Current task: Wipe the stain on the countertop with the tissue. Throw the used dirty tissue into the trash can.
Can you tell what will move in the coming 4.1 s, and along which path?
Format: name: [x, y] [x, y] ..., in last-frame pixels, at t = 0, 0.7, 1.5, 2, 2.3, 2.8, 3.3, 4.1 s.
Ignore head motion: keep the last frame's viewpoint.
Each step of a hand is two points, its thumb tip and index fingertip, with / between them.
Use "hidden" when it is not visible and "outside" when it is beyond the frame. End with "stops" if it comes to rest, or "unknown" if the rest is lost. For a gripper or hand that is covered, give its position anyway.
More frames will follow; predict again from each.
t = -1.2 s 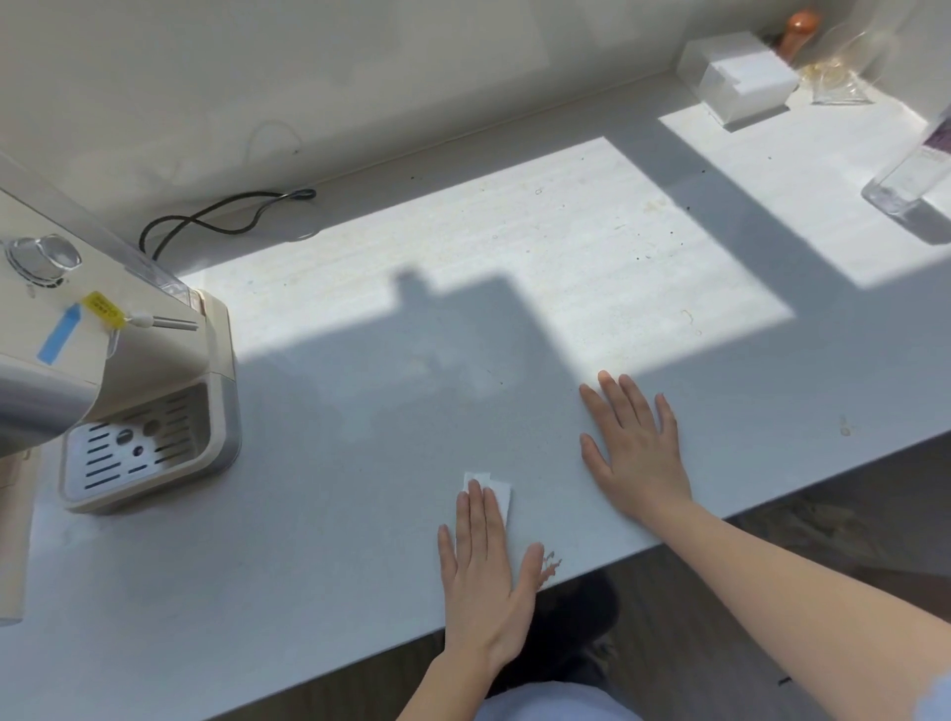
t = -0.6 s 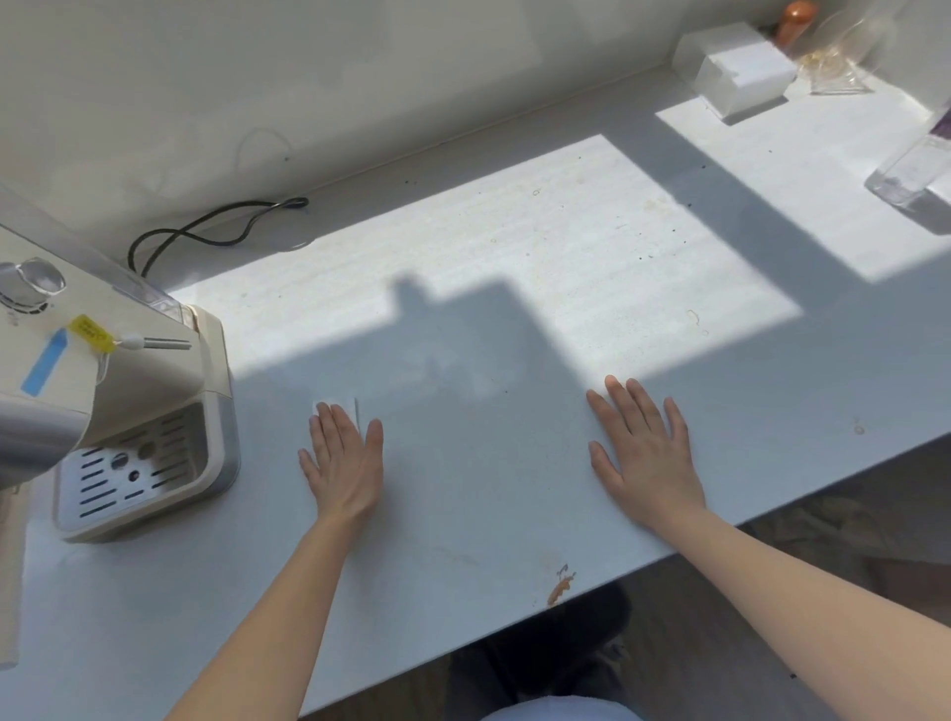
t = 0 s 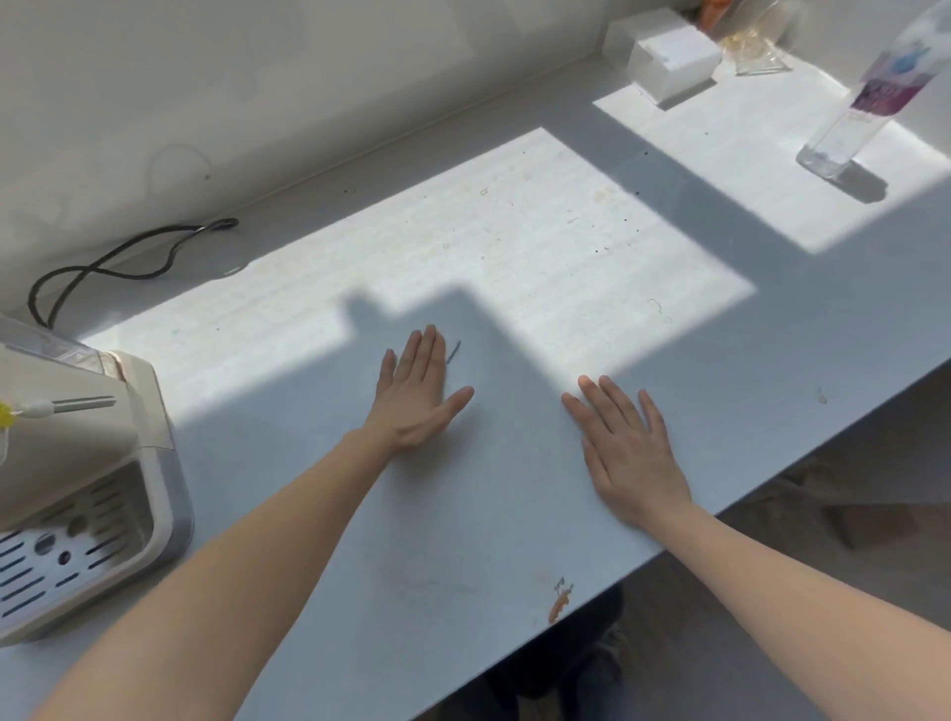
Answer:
white folded tissue: [432, 361] [538, 532] [522, 535] [344, 469] [313, 500] [505, 543] [526, 548] [531, 587]
left hand: [465, 387]/[436, 332] [580, 601]/[564, 517] [524, 570]/[527, 516] [385, 471]/[352, 426] [359, 485]/[312, 454] [570, 550]/[503, 495] [536, 570]/[501, 511] [530, 639]/[522, 590]
right hand: [591, 439]/[572, 393] [565, 534]/[547, 517] [568, 426]/[558, 404] [579, 427]/[567, 379] [578, 424]/[567, 378] [577, 424]/[566, 378] [558, 557]/[515, 539] [583, 588]/[526, 551]

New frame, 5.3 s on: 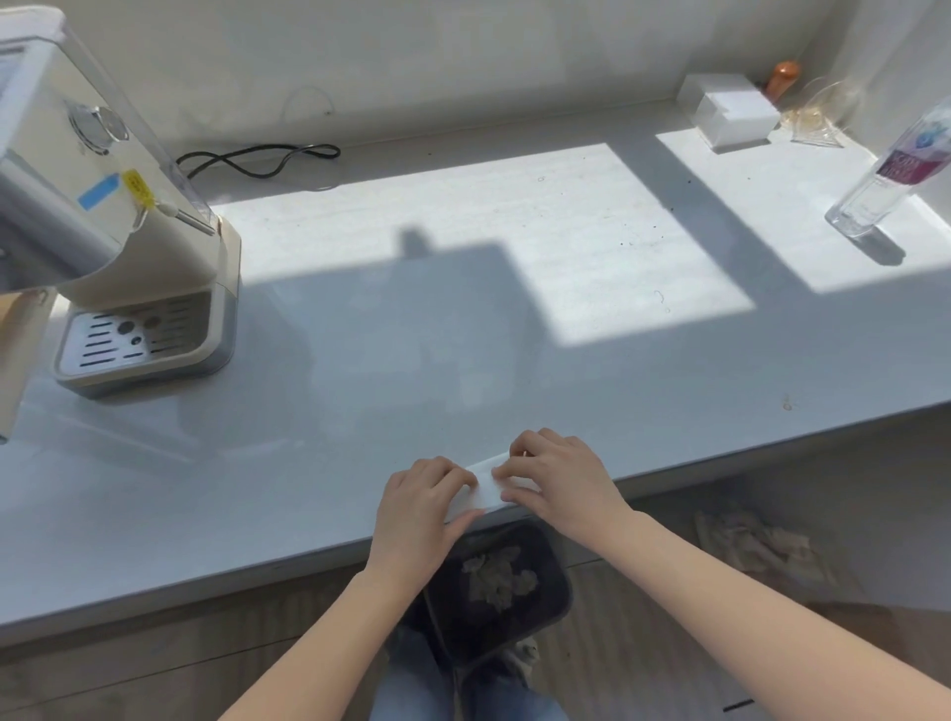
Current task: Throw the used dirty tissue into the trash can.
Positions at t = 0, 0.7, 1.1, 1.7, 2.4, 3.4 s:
white folded tissue: [484, 485] [485, 496] [485, 507] [510, 528] [474, 492] [521, 593]
left hand: [481, 517]/[470, 491] [480, 520]/[481, 504] [483, 531]/[488, 517] [504, 545]/[509, 537] [506, 499]/[482, 457] [510, 591]/[509, 593]
right hand: [499, 484]/[494, 471] [498, 515]/[509, 505] [509, 519]/[505, 514] [518, 529]/[514, 521] [495, 494]/[473, 467] [521, 591]/[525, 588]

